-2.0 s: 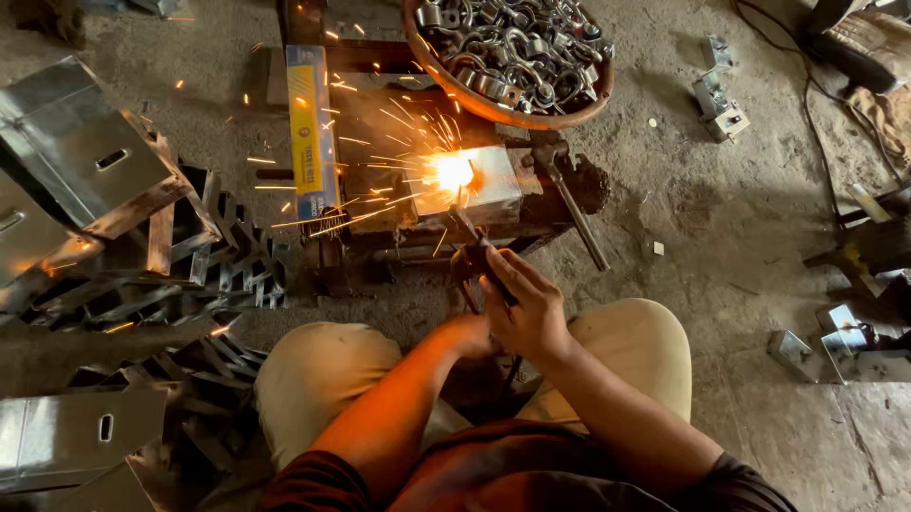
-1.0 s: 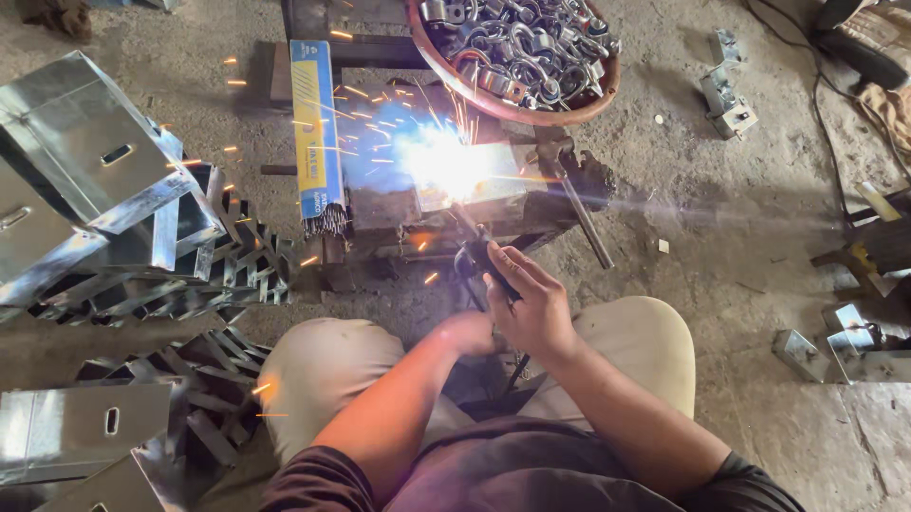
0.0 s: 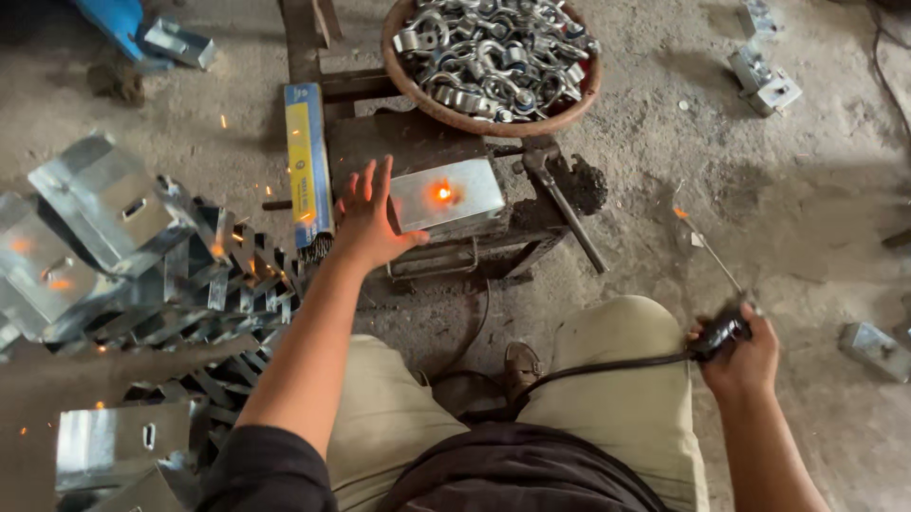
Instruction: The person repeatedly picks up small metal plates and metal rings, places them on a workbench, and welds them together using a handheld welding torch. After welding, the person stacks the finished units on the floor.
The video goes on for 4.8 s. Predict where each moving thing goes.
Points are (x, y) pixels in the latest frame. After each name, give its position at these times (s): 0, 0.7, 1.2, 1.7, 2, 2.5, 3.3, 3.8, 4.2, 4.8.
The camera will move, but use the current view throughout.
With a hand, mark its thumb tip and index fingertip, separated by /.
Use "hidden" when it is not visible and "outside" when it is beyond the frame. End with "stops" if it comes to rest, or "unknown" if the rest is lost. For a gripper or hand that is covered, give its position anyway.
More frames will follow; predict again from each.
black welding electrode holder with cable: (723, 330) (712, 361) stops
slotted galvanized metal plate: (446, 195) (533, 263) (886, 360) stops
slotted galvanized metal plate: (125, 438) hidden hidden hidden (103, 459) (120, 431) (421, 232) (436, 246) stops
steel ring with roller bearing: hidden hidden hidden hidden hidden hidden hidden (498, 67) (502, 73) (468, 242)
thin flat metal strip: hidden hidden hidden (598, 215) (557, 246) (504, 286) (493, 250) hidden hidden hidden
left hand: (422, 237)/(383, 158) (507, 290)/(557, 233) (720, 367)/(743, 316) (219, 339)/(181, 334) (87, 441)/(78, 450) (108, 448)/(127, 468) (458, 234)/(447, 250) (536, 82)/(503, 65) (522, 85)/(493, 69) (467, 218)/(466, 210)
right hand: (753, 308)/(722, 307) (766, 379)/(752, 391) (801, 405)/(793, 411) (618, 241)/(609, 242) (509, 249)/(511, 248) (508, 241)/(511, 247) (498, 254)/(502, 251) (472, 248)/(471, 248) (489, 228)/(488, 218) (474, 283)/(469, 270)

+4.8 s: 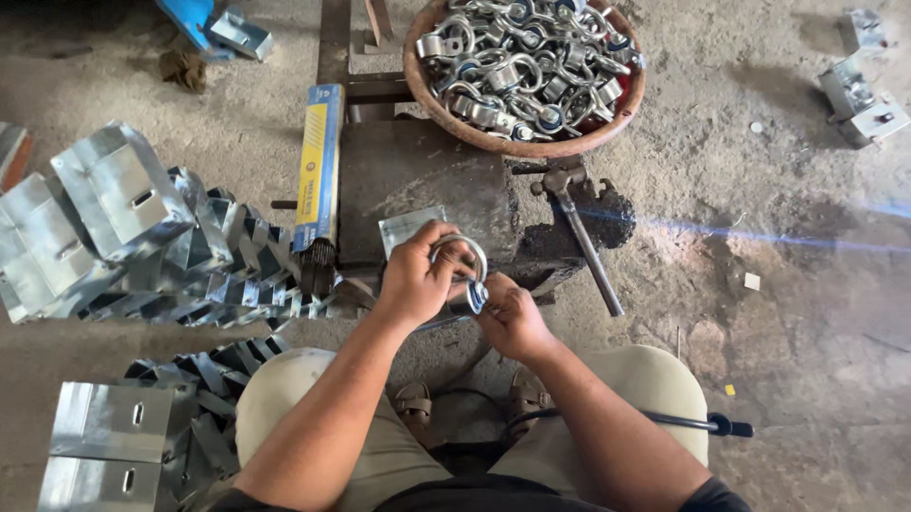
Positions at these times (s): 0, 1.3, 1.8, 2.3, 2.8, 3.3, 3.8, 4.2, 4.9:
black welding electrode holder with cable: (732, 427) (732, 427) (732, 427) (732, 427) (732, 427) (732, 427) (732, 427) (738, 429) (565, 267)
slotted galvanized metal plate: (420, 256) (431, 280) (437, 279) (446, 274) (440, 287) (415, 195) (422, 194) stops
steel ring with roller bearing: (461, 273) (423, 244) (429, 256) (436, 253) (429, 266) hidden hidden hidden hidden
metal-handled hammer: (582, 238) hidden (545, 257) (482, 315) (554, 247) (575, 222) (578, 234) stops
left hand: (462, 246)/(464, 238) (425, 215)/(422, 209) (433, 233)/(431, 221) (425, 226)/(421, 208) (419, 237)/(413, 226) (437, 265)/(424, 234) (422, 181)/(416, 174) (411, 181)/(411, 172) (409, 181)/(415, 175)
right hand: (470, 315)/(467, 299) outside/(885, 350) (594, 345)/(585, 333) (555, 364)/(557, 343) (587, 290)/(603, 277) (588, 266)/(603, 241) (744, 363)/(777, 349) (725, 406)/(707, 403) (536, 261)/(568, 246)

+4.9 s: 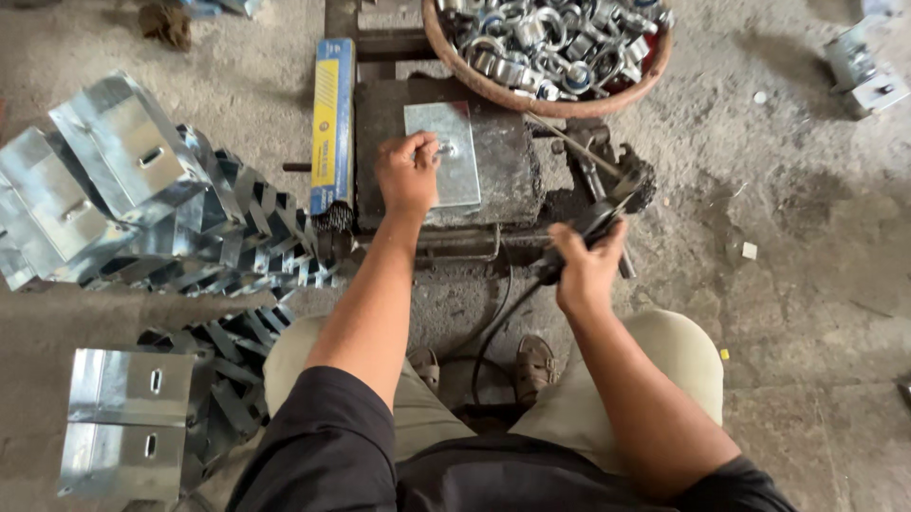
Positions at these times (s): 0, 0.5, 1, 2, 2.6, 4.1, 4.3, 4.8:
black welding electrode holder with cable: (595, 228) (553, 220) (540, 220) (534, 218) (533, 218) (618, 208) (610, 205) (612, 189)
slotted galvanized metal plate: (443, 155) (443, 155) (443, 155) (443, 155) (443, 155) (447, 167) (443, 165) (454, 177)
left hand: (429, 141)/(436, 135) (432, 143)/(434, 137) (432, 144)/(434, 139) (429, 143)/(430, 138) (423, 143)/(427, 132) (392, 219)/(465, 208) (397, 223)/(474, 217) (411, 230)/(393, 141)
right hand: (565, 222)/(595, 208) (512, 242)/(549, 204) (502, 244)/(535, 208) (497, 244)/(530, 208) (496, 244)/(530, 205) (597, 204)/(611, 174) (589, 207)/(604, 174) (573, 200)/(601, 177)

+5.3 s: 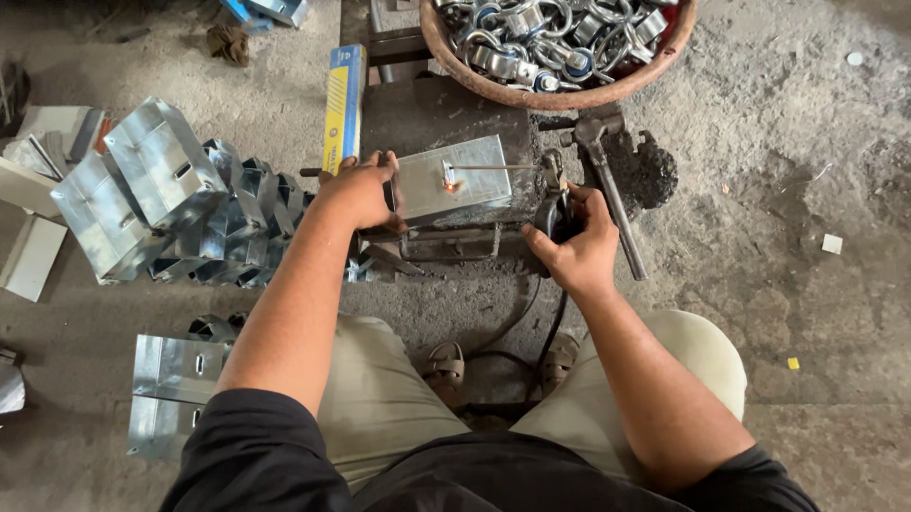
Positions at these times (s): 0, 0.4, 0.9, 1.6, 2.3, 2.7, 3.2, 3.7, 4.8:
black welding electrode holder with cable: (558, 206) (551, 211) (550, 212) (550, 213) (501, 262) (396, 276) (389, 264) (394, 264) (397, 261)
left hand: (403, 239)/(393, 150) (404, 240)/(391, 157) (408, 237)/(394, 157) (408, 239)/(394, 158) (513, 342)/(513, 319) (520, 348)/(526, 317) (519, 347)/(532, 319) (520, 350)/(527, 327) (523, 351)/(532, 317)
right hand: (526, 228)/(565, 192) (526, 232)/(559, 199) (525, 234)/(560, 199) (525, 233)/(559, 200) (498, 272)/(524, 237) (415, 287)/(425, 246) (416, 273)/(423, 232) stops

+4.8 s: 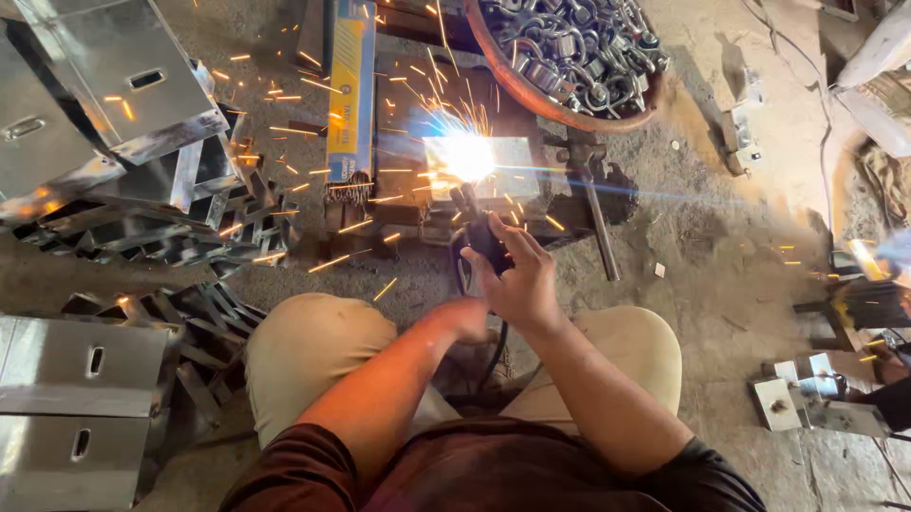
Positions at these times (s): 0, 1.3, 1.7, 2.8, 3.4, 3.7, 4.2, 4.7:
black welding electrode holder with cable: (481, 239) (686, 290) (643, 395) (658, 386) stops
slotted galvanized metal plate: (481, 168) (481, 168) (492, 175) (733, 381) stops
slotted galvanized metal plate: (77, 366) (77, 366) hidden hidden hidden (67, 352) (89, 306) (435, 225)
thin flat metal strip: hidden hidden hidden (737, 441) (543, 270) (519, 270) (525, 262) hidden
left hand: (498, 342)/(499, 312) (470, 224)/(455, 192) (474, 232)/(482, 166) (570, 325)/(582, 290) (59, 318)/(40, 335) (30, 358)/(3, 388) (94, 294)/(88, 303) (442, 234)/(428, 243)
right hand: (467, 253)/(489, 213) (741, 277)/(693, 268) (670, 396)/(653, 403) (771, 438)/(754, 445) (593, 217)/(594, 234) (559, 206)/(561, 214) (555, 202)/(555, 214) (548, 200)/(543, 213)

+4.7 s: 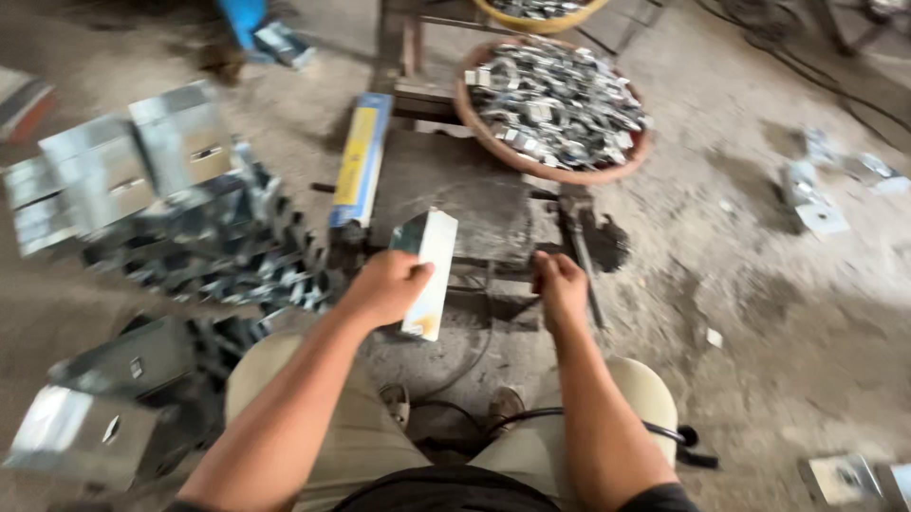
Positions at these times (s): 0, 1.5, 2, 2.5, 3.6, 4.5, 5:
slotted galvanized metal plate: (426, 270) (452, 276) (452, 276) (452, 276) (460, 269) (473, 272) (470, 278)
steel ring with roller bearing: hidden (575, 117) (492, 248) (475, 249) (449, 240) (457, 252) (456, 256)
left hand: (424, 275)/(415, 285) (592, 125)/(569, 130) (489, 210)/(490, 222) (468, 215)/(472, 225) (453, 212)/(438, 218) (451, 226)/(440, 220) (447, 223)/(435, 224)
right hand: (539, 249)/(536, 262) (548, 240)/(570, 223) (510, 283)/(509, 277) (499, 278)/(500, 279) outside unknown

